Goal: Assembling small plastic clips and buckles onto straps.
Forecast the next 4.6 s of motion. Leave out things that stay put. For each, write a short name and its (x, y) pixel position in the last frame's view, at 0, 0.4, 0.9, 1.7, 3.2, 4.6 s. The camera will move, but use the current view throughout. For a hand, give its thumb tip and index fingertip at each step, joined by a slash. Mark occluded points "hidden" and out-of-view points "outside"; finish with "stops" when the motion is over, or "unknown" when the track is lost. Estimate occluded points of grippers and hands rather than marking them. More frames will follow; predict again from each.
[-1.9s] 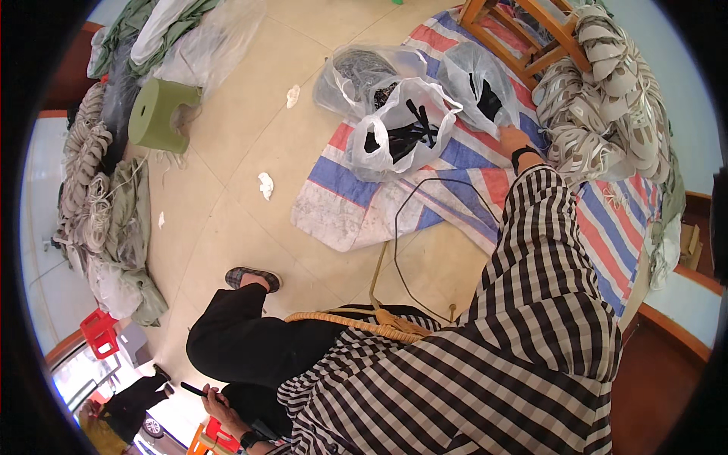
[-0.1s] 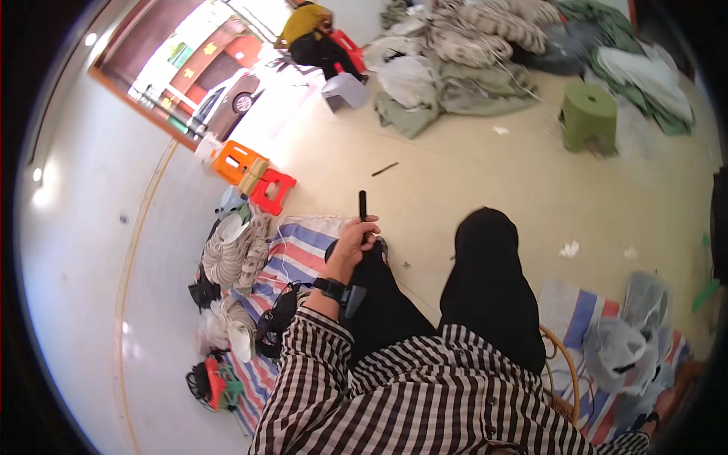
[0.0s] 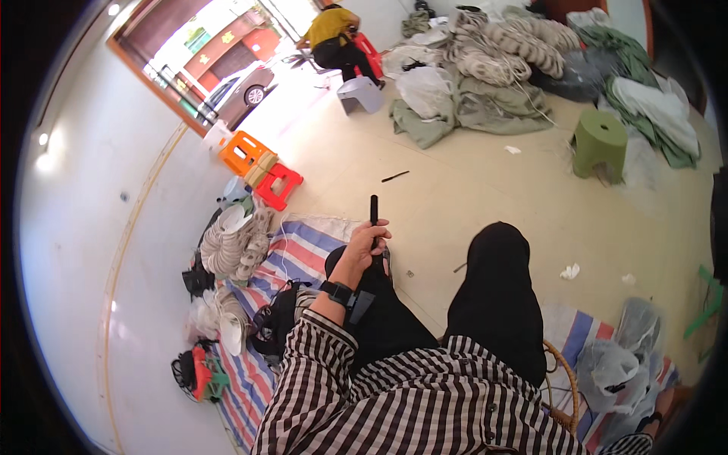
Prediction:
black strap: (374, 222) (366, 204) (359, 211) (304, 220) (304, 218) (373, 226)
small metal buckle: hidden hidden hidden (336, 236) (339, 210) (367, 213)
left hand: (380, 231)/(382, 225) (365, 198)/(380, 194) (359, 205)/(370, 198) (299, 219)/(313, 208) (304, 223)/(311, 216) (384, 225)/(386, 227)
right hand: (656, 376)/(659, 371) (668, 242)/(667, 239) (440, 167)/(442, 168) (436, 259)/(436, 261) (407, 238)/(405, 237) (402, 214)/(397, 210)

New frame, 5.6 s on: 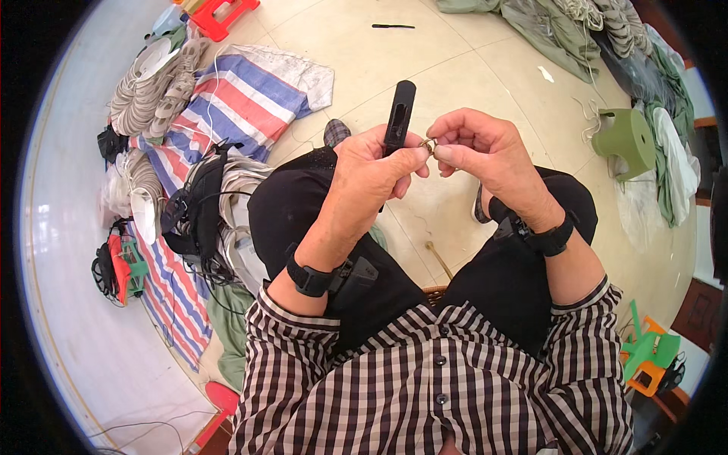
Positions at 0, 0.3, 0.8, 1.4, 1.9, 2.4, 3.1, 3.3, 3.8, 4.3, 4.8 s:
black strap: (395, 134) (392, 134) (388, 151) (375, 136) (374, 134) (375, 134) (382, 141) (383, 143) (380, 137) (346, 116) (358, 129)
small metal buckle: (430, 146) (432, 144) (427, 152) (418, 158) (418, 156) (421, 155) (422, 160) (419, 162) (416, 167) (465, 153) (657, 324)
left hand: (423, 150)/(422, 147) (427, 152)/(421, 146) (413, 144)/(422, 151) (415, 147)/(414, 145) (417, 148)/(412, 143) (414, 149)/(412, 145) (414, 149)/(416, 154) (413, 149)/(416, 154) (415, 151)/(414, 154) (373, 137)/(374, 133) (376, 132)/(378, 115)
right hand: (443, 148)/(434, 140) (441, 150)/(439, 144) (445, 155)/(443, 144) (445, 150)/(434, 134) (435, 165)/(424, 145) (437, 162)/(426, 146) (438, 166)/(425, 144) (436, 163)/(426, 147) (432, 153)/(426, 153) (432, 145)/(425, 137) (611, 248)/(609, 243)

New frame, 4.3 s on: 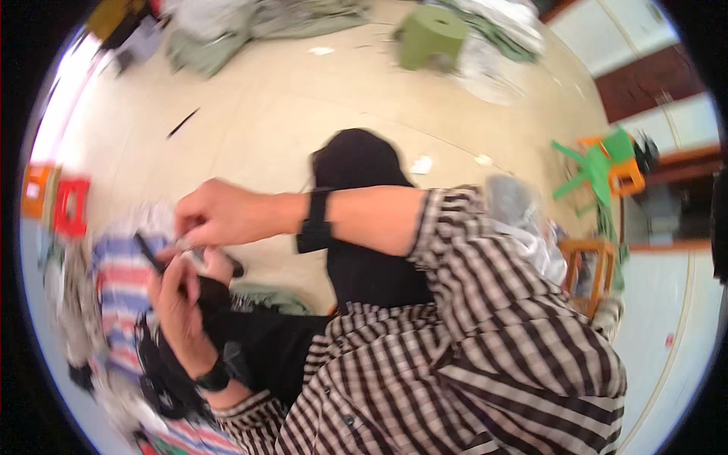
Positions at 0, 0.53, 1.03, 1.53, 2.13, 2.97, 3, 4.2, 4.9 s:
black strap: (154, 257) (178, 250) (195, 240) (204, 251) (216, 259) (172, 258) (165, 261) (99, 338) (104, 322)
small metal buckle: (182, 243) (456, 136) hidden hidden hidden hidden hidden hidden hidden
small metal buckle: hidden hidden hidden hidden hidden (242, 251) (242, 251) (257, 233) (196, 222)
left hand: (177, 256)/(179, 250) (188, 243)/(186, 226) (204, 239)/(207, 229) (213, 251)/(215, 245) (225, 261)/(226, 255) (165, 252)/(173, 236) (159, 252)/(169, 233) (103, 345)/(97, 329) (108, 325)/(104, 301)
right hand: (193, 238)/(190, 234) (464, 139)/(459, 137) (548, 243)/(547, 243) (529, 239)/(528, 240) (538, 217)/(536, 215) (510, 111)/(496, 106) (498, 105)/(483, 99) (248, 231)/(247, 226) (191, 223)/(189, 225)

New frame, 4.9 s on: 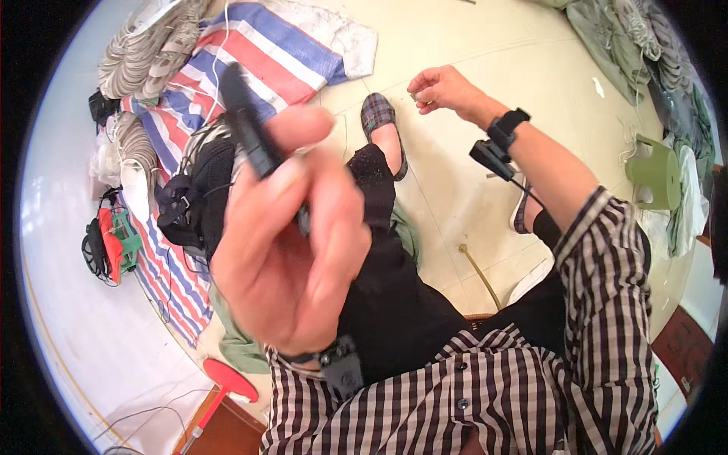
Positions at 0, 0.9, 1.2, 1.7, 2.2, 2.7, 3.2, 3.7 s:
black strap: (262, 150) (525, 218) (509, 221) (514, 221) (510, 220) (506, 225) (506, 221) (513, 215)
small metal buckle: (414, 97) (537, 213) (530, 198) (527, 207) (522, 204) (521, 198) (523, 197) (537, 190)
left hand: (269, 167)/(317, 104) (553, 241)/(549, 241) (545, 230)/(542, 233) (542, 240)/(541, 239) (545, 236)/(538, 237) (542, 237)/(538, 239) (542, 238)/(538, 232) (543, 234)/(537, 190)
right hand: (420, 98)/(413, 95) (574, 252)/(568, 235) (564, 242)/(560, 220) (562, 234)/(550, 218) (563, 237)/(559, 216) (547, 242)/(554, 215) (549, 238)/(551, 211) (567, 230)/(564, 205)

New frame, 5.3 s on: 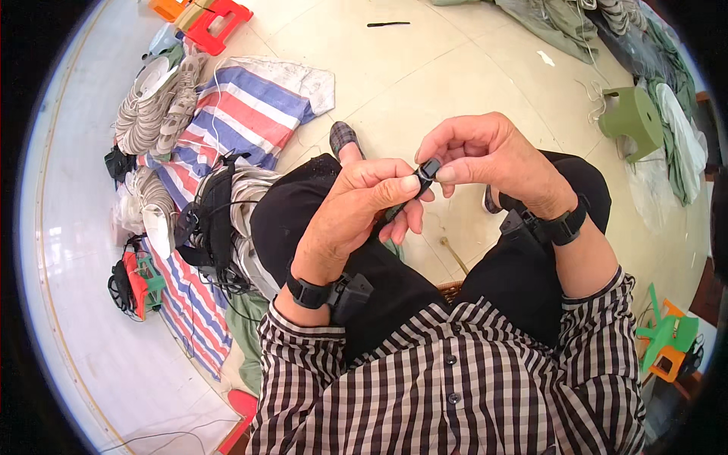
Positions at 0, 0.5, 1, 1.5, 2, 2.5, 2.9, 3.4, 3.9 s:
black strap: (404, 197) (401, 199) (414, 184) (416, 184) (417, 188) (416, 188) (417, 180) (415, 183) (413, 189)
small metal buckle: (424, 174) (420, 177) (438, 159) (434, 166) (427, 179) (423, 181) (422, 174) (422, 176) (418, 184)
left hand: (414, 174)/(425, 197) (409, 173)/(420, 175) (410, 186)/(419, 192) (411, 184)/(419, 197) (410, 184)/(418, 200) (413, 184)/(422, 200) (411, 180)/(422, 194) (411, 181)/(422, 195) (410, 184)/(417, 200)
right hand: (443, 173)/(425, 158) (439, 175)/(425, 162) (451, 163)/(437, 149) (446, 171)/(432, 155) (441, 181)/(427, 165) (435, 186)/(424, 170) (434, 178)/(424, 168) (433, 177)/(421, 167) (428, 189)/(422, 178)

